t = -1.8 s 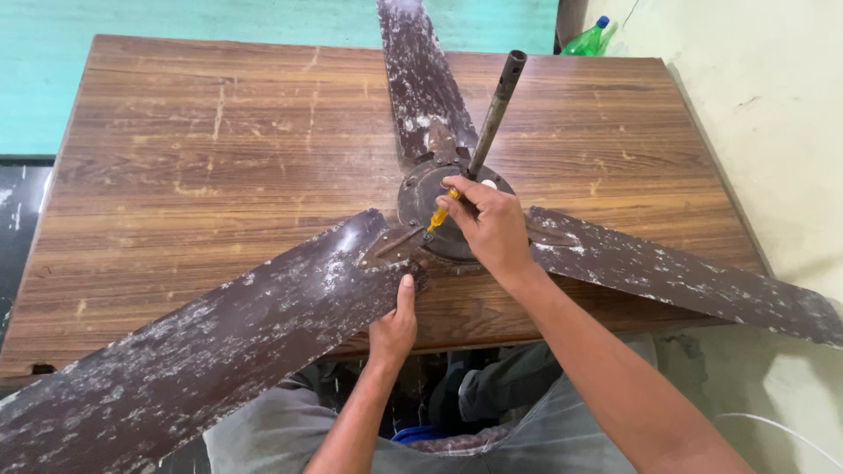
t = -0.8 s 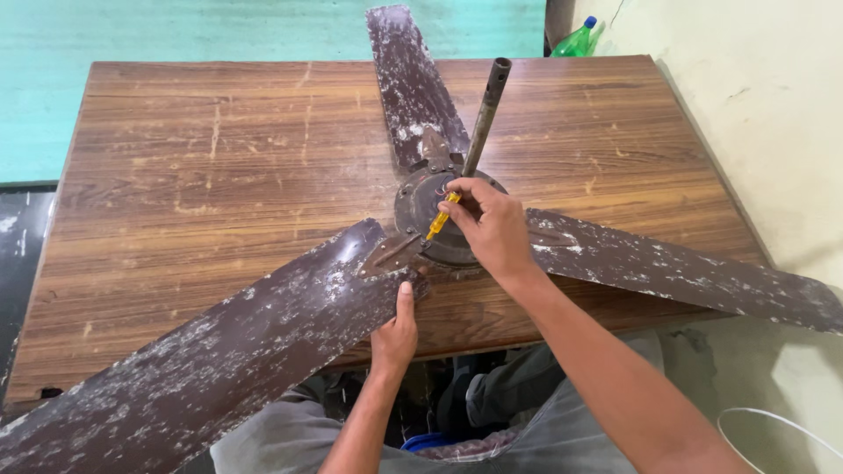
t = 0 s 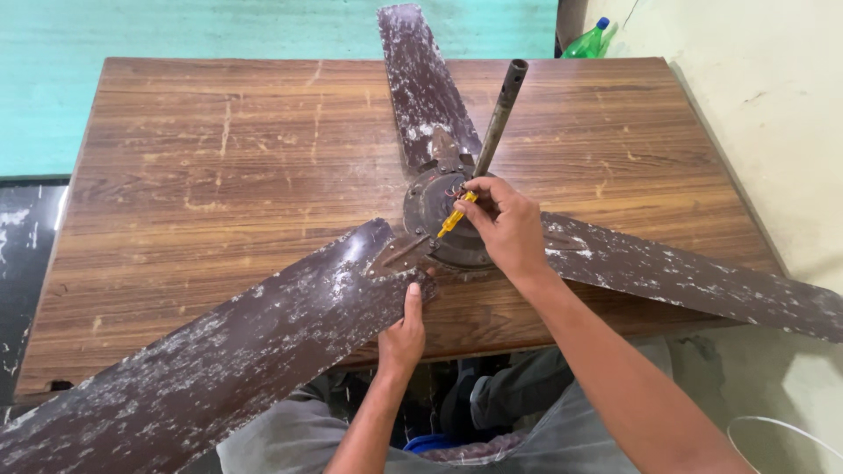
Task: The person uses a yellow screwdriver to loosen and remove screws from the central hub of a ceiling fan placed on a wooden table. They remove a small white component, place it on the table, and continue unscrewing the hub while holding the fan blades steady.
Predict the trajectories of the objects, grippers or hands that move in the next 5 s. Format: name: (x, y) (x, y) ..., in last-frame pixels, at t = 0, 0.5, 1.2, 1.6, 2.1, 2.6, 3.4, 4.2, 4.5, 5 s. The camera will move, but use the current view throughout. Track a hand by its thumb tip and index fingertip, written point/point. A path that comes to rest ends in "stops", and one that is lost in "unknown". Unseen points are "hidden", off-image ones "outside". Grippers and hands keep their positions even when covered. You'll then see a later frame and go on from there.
yellow screwdriver: (453, 219) (453, 220) (445, 220) (444, 221) (431, 238) (430, 255) (410, 247) (426, 249) (421, 241) (418, 249)
brown three-blade ceiling fan: (460, 219) (461, 219) (460, 219) (458, 221) (468, 233) (467, 237) (453, 232) (462, 227) (458, 222) (455, 223)
left hand: (415, 288)/(423, 274) (415, 288)/(420, 280) (417, 288)/(420, 292) (419, 294)/(418, 288) (455, 327)/(453, 326) (443, 253)/(445, 208) (404, 242)/(400, 208) (421, 245)/(424, 215) (413, 243)/(409, 212) (411, 250)/(409, 224)
right hand: (459, 203)/(467, 189) (458, 207)/(466, 191) (446, 206)/(444, 185) (448, 203)/(445, 185) (425, 225)/(424, 207) (449, 237)/(438, 221) (423, 253)/(467, 181) (431, 264)/(462, 193) (426, 260)/(459, 191) (430, 262)/(449, 192)

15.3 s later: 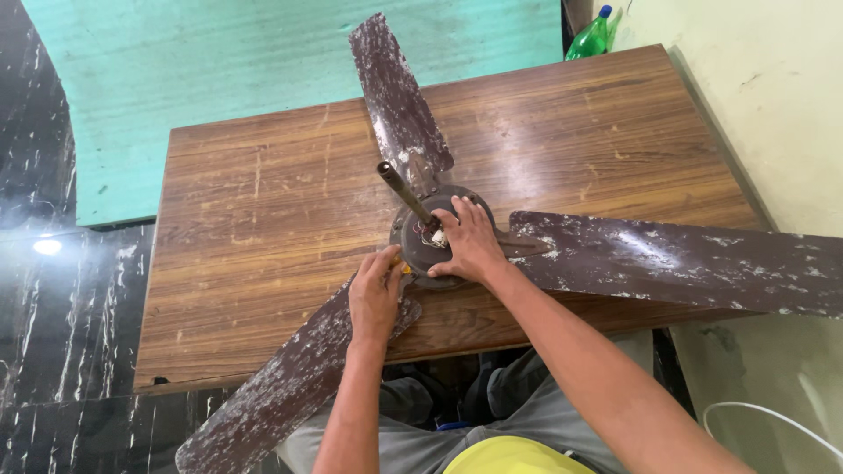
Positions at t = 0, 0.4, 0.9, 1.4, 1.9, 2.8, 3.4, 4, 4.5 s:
left hand: (400, 264)/(396, 244) (398, 263)/(393, 239) (393, 265)/(396, 238) (397, 261)/(397, 235) (396, 256)/(395, 236) (394, 259)/(386, 231) (393, 260)/(382, 232) (389, 258)/(387, 231) (395, 257)/(389, 233)
right hand: (431, 278)/(436, 210) (430, 277)/(435, 208) (444, 323)/(441, 276) (451, 323)/(455, 278) (455, 317)/(454, 278) stops

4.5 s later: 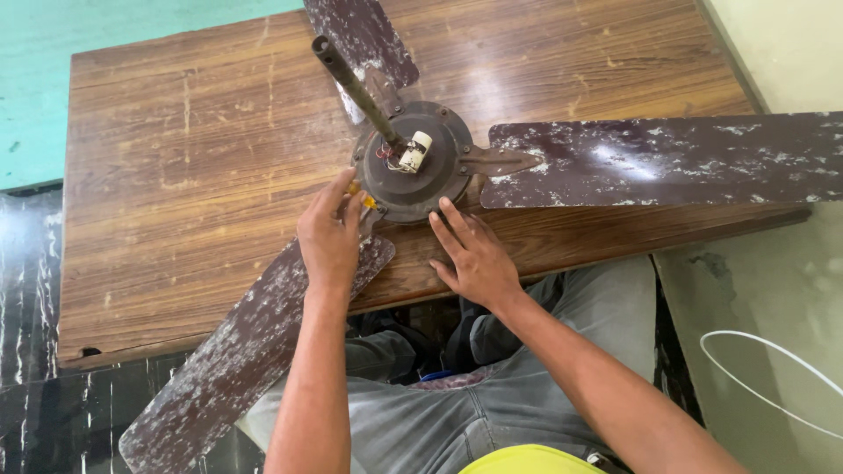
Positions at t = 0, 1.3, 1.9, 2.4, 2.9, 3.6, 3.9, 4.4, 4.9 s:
right hand: (433, 263)/(433, 214) (434, 264)/(434, 214) (434, 265)/(434, 216) (435, 264)/(435, 216) (416, 234)/(425, 187) (386, 183)/(405, 143) stops

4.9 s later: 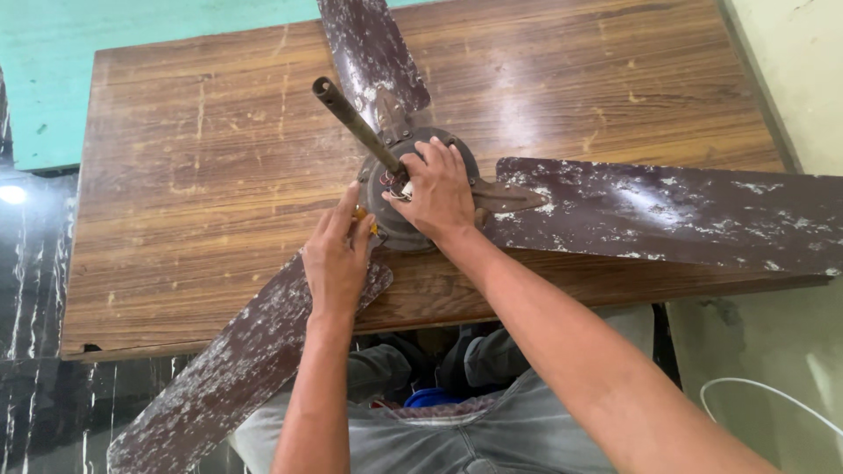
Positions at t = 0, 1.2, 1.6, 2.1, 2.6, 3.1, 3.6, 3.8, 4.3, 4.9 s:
left hand: (372, 218)/(355, 187) (349, 231)/(352, 191) (348, 226)/(353, 190) (360, 225)/(357, 191) stops

